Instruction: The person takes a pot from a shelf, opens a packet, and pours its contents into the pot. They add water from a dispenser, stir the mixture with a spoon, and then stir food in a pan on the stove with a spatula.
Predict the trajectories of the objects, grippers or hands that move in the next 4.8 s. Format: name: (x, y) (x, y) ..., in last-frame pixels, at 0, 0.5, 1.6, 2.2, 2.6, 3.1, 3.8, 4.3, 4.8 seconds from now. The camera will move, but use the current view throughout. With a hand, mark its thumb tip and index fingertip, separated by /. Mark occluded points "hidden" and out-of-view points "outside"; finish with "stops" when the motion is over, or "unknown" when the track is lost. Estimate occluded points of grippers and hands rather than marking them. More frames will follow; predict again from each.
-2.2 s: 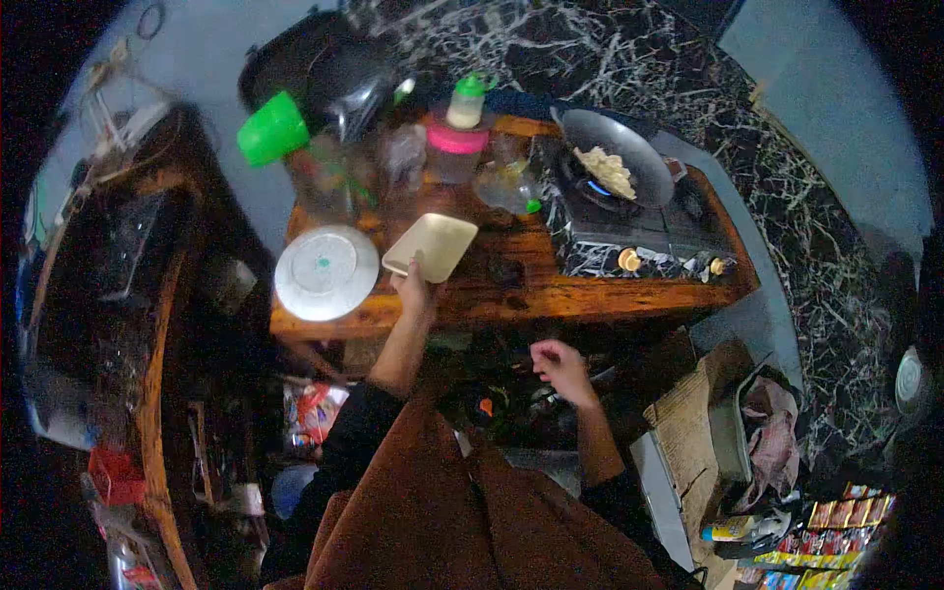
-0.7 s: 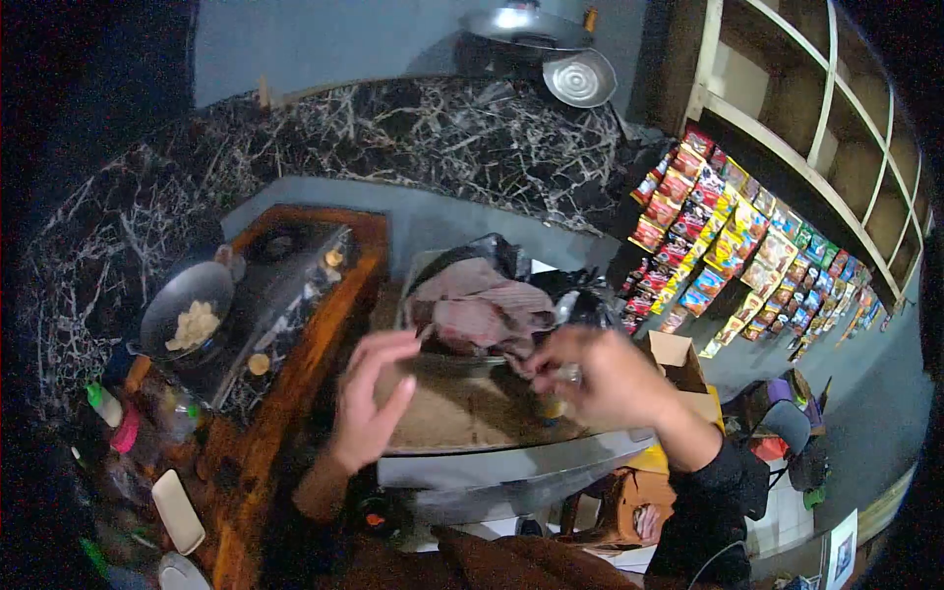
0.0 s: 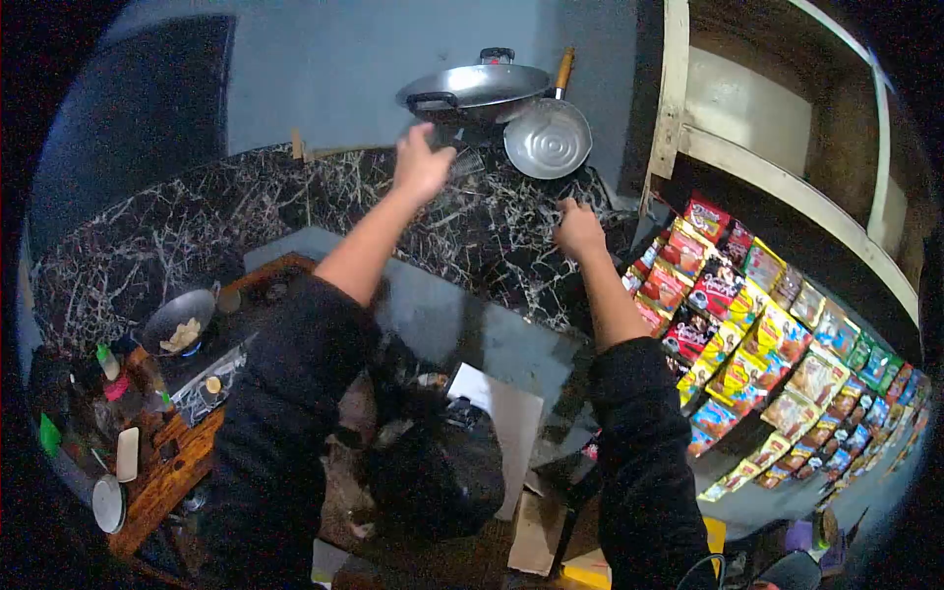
metal saucepan with wooden handle: (547, 139) (550, 139) (569, 71) (355, 220) (147, 432) (124, 502) (130, 483) (151, 441) (151, 437)
clear packet of brown sauce: (159, 441) (159, 441) (159, 441) (159, 441) (159, 441) (159, 441) (184, 442) (168, 420) (147, 438)
left hand: (450, 151)/(425, 125) (445, 133)/(416, 89) (449, 131)/(419, 91) (170, 165)/(185, 100) (134, 529)/(124, 513) (163, 565)/(163, 563) (157, 549)/(158, 546) (170, 496)/(172, 500) (158, 483)/(153, 477)
right hand: (558, 229)/(563, 209) (560, 182)/(559, 171) (592, 91)/(604, 63) (462, 260)/(447, 255) (154, 373)/(138, 367) (140, 431)/(136, 426) (184, 439)/(193, 441) (171, 415)/(173, 406) (143, 424)/(141, 416)

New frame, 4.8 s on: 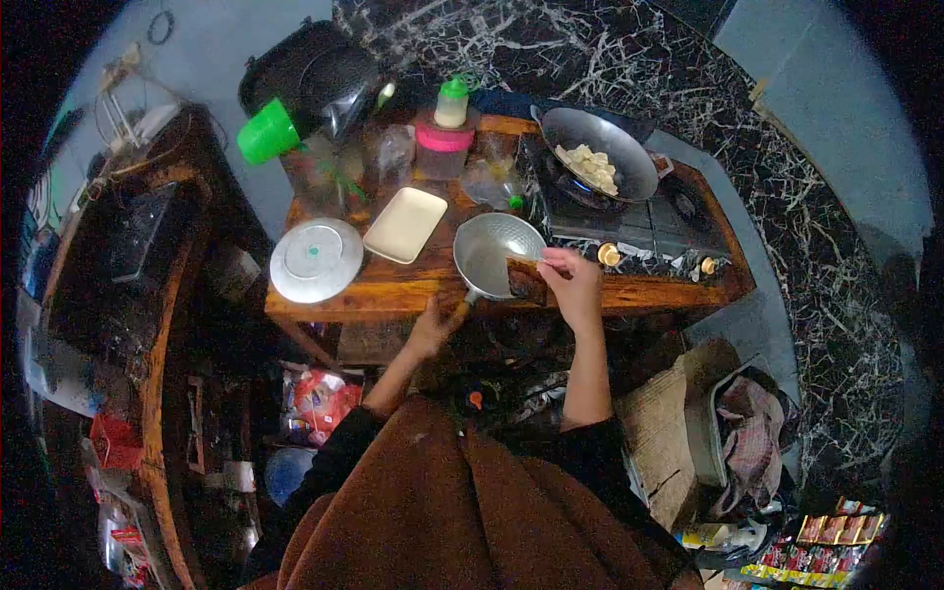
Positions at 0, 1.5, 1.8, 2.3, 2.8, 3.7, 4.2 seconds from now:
clear packet of brown sauce: (527, 280) (510, 319) (517, 309) (519, 320) (522, 317) (518, 330) (512, 328)
left hand: (464, 315)/(449, 293) (520, 312)/(515, 301) (519, 307)/(508, 296) (515, 320)/(518, 315) (521, 315)/(523, 313) (517, 329)/(521, 333) (514, 314)/(512, 322)
right hand: (543, 266)/(546, 251) (527, 325)/(531, 321) (524, 320)/(527, 316) (525, 333)/(531, 329) (525, 333)/(533, 327) (526, 342)/(534, 341) (523, 332)/(528, 327)

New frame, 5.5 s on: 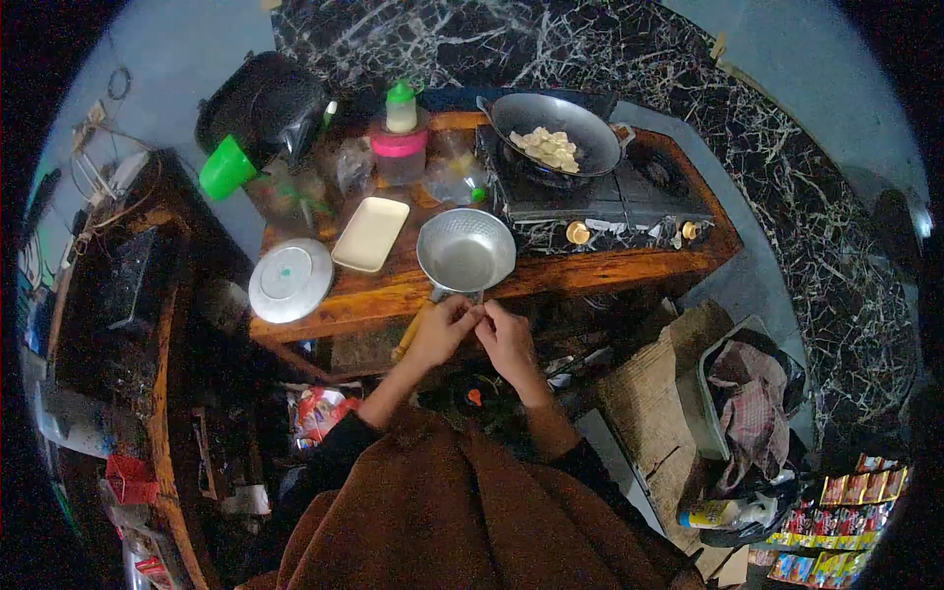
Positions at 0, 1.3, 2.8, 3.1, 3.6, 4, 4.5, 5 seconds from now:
clear packet of brown sauce: (478, 305) (472, 290) (465, 229) (466, 232) (462, 238) (457, 241) stops
left hand: (476, 310)/(472, 313) (487, 304)/(481, 275) (472, 235)/(468, 217) (471, 223)/(462, 215) (457, 226)/(456, 221) stops
right hand: (479, 322)/(483, 318) (489, 284)/(500, 284) (477, 213)/(476, 210) (467, 209)/(471, 205) (467, 227)/(474, 215) (462, 228)/(473, 218) (448, 242)/(459, 232) (459, 242)/(469, 239)

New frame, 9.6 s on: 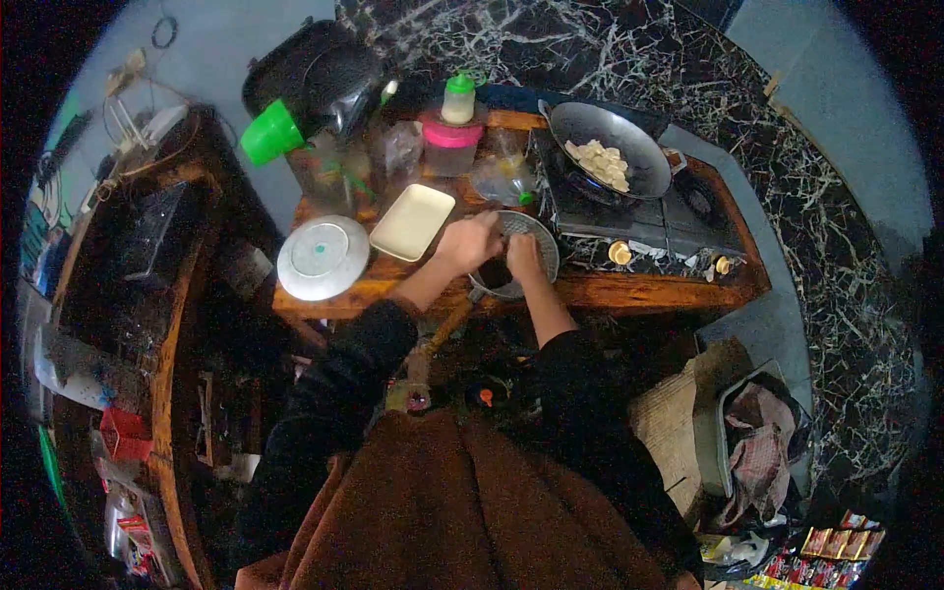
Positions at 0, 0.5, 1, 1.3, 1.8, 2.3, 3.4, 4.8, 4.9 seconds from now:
left hand: (495, 239)/(487, 236) (484, 243)/(477, 245) (488, 247)/(484, 247) (489, 249)/(482, 247) (495, 245)/(499, 239) (505, 240)/(498, 236) (513, 224)/(503, 233) (501, 253)/(492, 251) (506, 249)/(498, 245)
right hand: (511, 240)/(512, 240) (517, 251)/(517, 252) (511, 241)/(509, 242) (513, 240)/(515, 248) (516, 243)/(515, 244) (509, 241)/(508, 248) (506, 235)/(511, 232) (532, 228)/(526, 233) (534, 227)/(530, 228)

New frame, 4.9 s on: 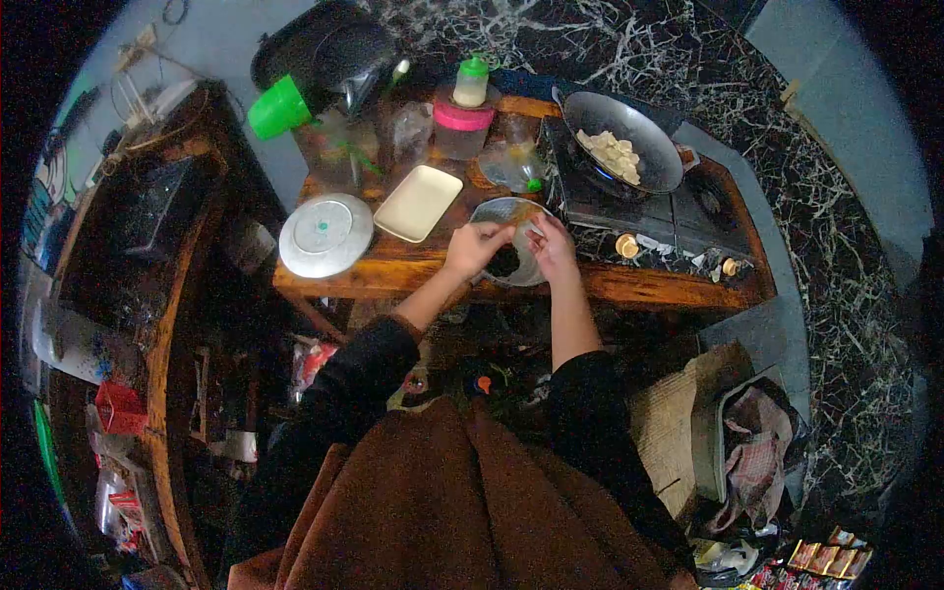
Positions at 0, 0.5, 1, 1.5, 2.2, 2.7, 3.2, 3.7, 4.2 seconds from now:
metal saucepan with wooden handle: (515, 242) (515, 242) (513, 241) (427, 302) (357, 376) (273, 377) (101, 382) (83, 397) (81, 395)
clear packet of brown sauce: (519, 218) (517, 227) (442, 233) (303, 410) (310, 414) hidden hidden hidden hidden
left hand: (512, 235)/(504, 230) (507, 224)/(505, 227) (434, 229)/(434, 225) (298, 418)/(300, 414) (311, 416)/(308, 417) (296, 409)/(295, 412) unknown
right hand: (542, 213)/(538, 215) (538, 218)/(536, 220) (451, 281)/(442, 287) (422, 408)/(430, 403) (397, 464)/(400, 459) (308, 454)/(310, 446) (134, 427)/(136, 409) (110, 429)/(110, 418) (108, 429)/(109, 418)

